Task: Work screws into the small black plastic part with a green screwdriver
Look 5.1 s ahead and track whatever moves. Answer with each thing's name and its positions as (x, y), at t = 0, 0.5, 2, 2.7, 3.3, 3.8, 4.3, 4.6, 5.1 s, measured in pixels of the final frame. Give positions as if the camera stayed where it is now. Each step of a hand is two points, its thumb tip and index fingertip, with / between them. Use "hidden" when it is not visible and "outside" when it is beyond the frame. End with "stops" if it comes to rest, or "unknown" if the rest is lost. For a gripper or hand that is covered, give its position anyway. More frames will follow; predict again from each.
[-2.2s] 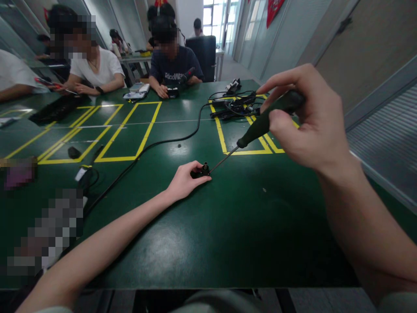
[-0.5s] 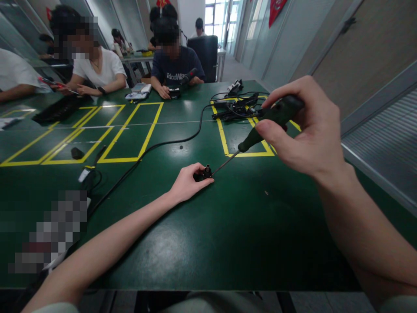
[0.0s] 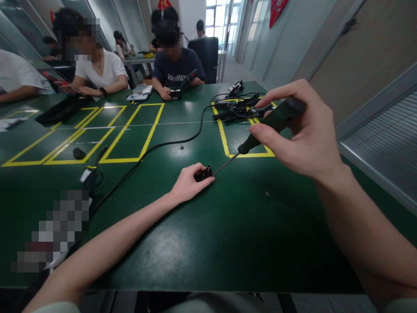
green screwdriver: (254, 139) (277, 134) (257, 139) (253, 135) (254, 138) (254, 135) (256, 138) (257, 136) (259, 139)
right hand: (245, 129)/(257, 114) (279, 107)/(285, 111) (257, 117)/(269, 119) (253, 125)/(261, 110) (254, 119)/(260, 113) (257, 125)/(258, 112) (260, 121)/(259, 120) (263, 126)/(262, 115) (262, 117)/(263, 122)

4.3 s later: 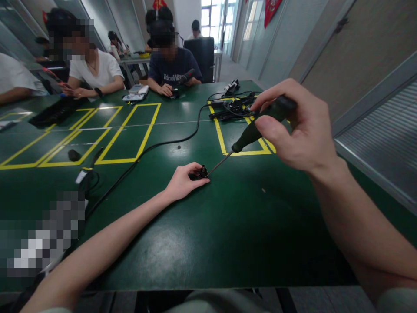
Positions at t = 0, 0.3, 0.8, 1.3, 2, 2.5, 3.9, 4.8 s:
green screwdriver: (249, 135) (250, 133) (252, 136) (249, 136) (251, 132) (246, 128) (244, 129) (242, 127)
right hand: (253, 118)/(252, 117) (255, 122)/(255, 112) (254, 114)/(256, 119) (251, 124)/(256, 114) (252, 114)/(254, 113) (253, 119)/(253, 92) (260, 115)/(271, 82) (260, 113)/(266, 84)

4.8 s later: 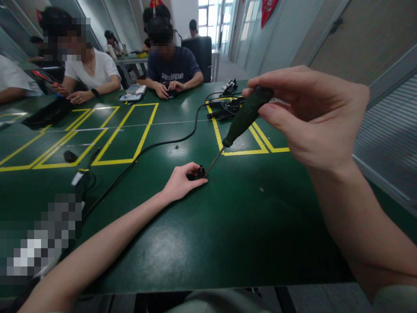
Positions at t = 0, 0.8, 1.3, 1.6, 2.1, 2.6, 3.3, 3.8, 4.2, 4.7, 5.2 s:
green screwdriver: (238, 126) (240, 126) (242, 128) (239, 127) (240, 128) (245, 130) (263, 128) (255, 128) (246, 133) (242, 131) (243, 131)
left hand: (208, 181)/(203, 175) (207, 181)/(203, 175) (207, 181)/(203, 175) (207, 181)/(203, 175) (208, 181)/(203, 175) (207, 179)/(204, 175) (202, 186)/(208, 165) (208, 185)/(199, 171) (207, 183)/(204, 176) stops
right hand: (256, 112)/(261, 82) (258, 110)/(259, 82) (255, 116)/(291, 57) (260, 112)/(265, 87) (251, 122)/(261, 95) (249, 118)/(249, 87) (269, 108)/(275, 79) (260, 111)/(264, 89) (249, 120)/(253, 100) (246, 121)/(249, 103) (247, 121)/(243, 93)

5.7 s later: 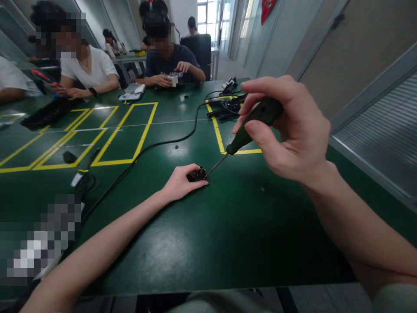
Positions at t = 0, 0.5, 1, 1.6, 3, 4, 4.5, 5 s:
green screwdriver: (241, 138) (244, 136) (238, 135) (233, 127) (235, 130) (227, 128) (228, 122) (219, 122)
right hand: (245, 128)/(239, 92) (257, 125)/(241, 99) (233, 129)/(253, 94) (253, 123)/(247, 78) (238, 126)/(244, 84) (235, 132)/(238, 67) (235, 118)/(227, 77) (221, 128)/(216, 82)

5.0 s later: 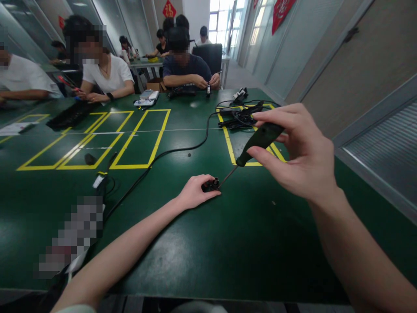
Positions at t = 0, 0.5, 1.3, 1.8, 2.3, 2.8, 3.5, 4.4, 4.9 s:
green screwdriver: (249, 150) (251, 150) (272, 154) (278, 157) (274, 158) (260, 161) (267, 197) (236, 199) (237, 199)
small black plastic part: (208, 186) (208, 185) (213, 184) (217, 179) (197, 178) (194, 182) (196, 182) stops
left hand: (220, 194)/(217, 185) (220, 191)/(217, 185) (220, 195)/(220, 176) (218, 183)/(219, 177) (200, 184)/(199, 178) (199, 196)/(203, 173) (205, 198)/(208, 178) (213, 192)/(210, 184) (180, 189)/(189, 171)
right hand: (248, 153)/(251, 120) (245, 156)/(250, 118) (266, 145)/(274, 110) (270, 150)/(272, 118) (265, 153)/(268, 129) (252, 157)/(257, 141) (231, 180)/(231, 178) (225, 185)/(225, 179) (225, 185)/(224, 178)

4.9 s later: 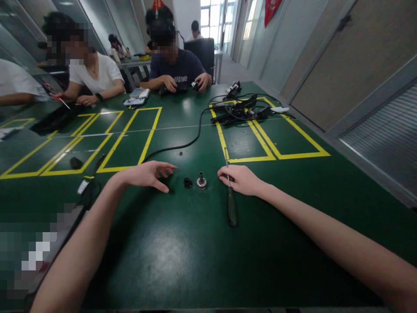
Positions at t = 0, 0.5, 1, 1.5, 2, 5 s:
small black plastic part: (188, 183) (193, 183) (176, 170) (121, 157) (122, 160) hidden
round metal base with black post: (201, 181) (202, 180) (184, 167) (127, 154) (126, 157) hidden
left hand: (168, 190)/(179, 171) (207, 194)/(205, 180) (190, 177)/(183, 174) (136, 155)/(128, 158) (136, 158)/(124, 161) unknown

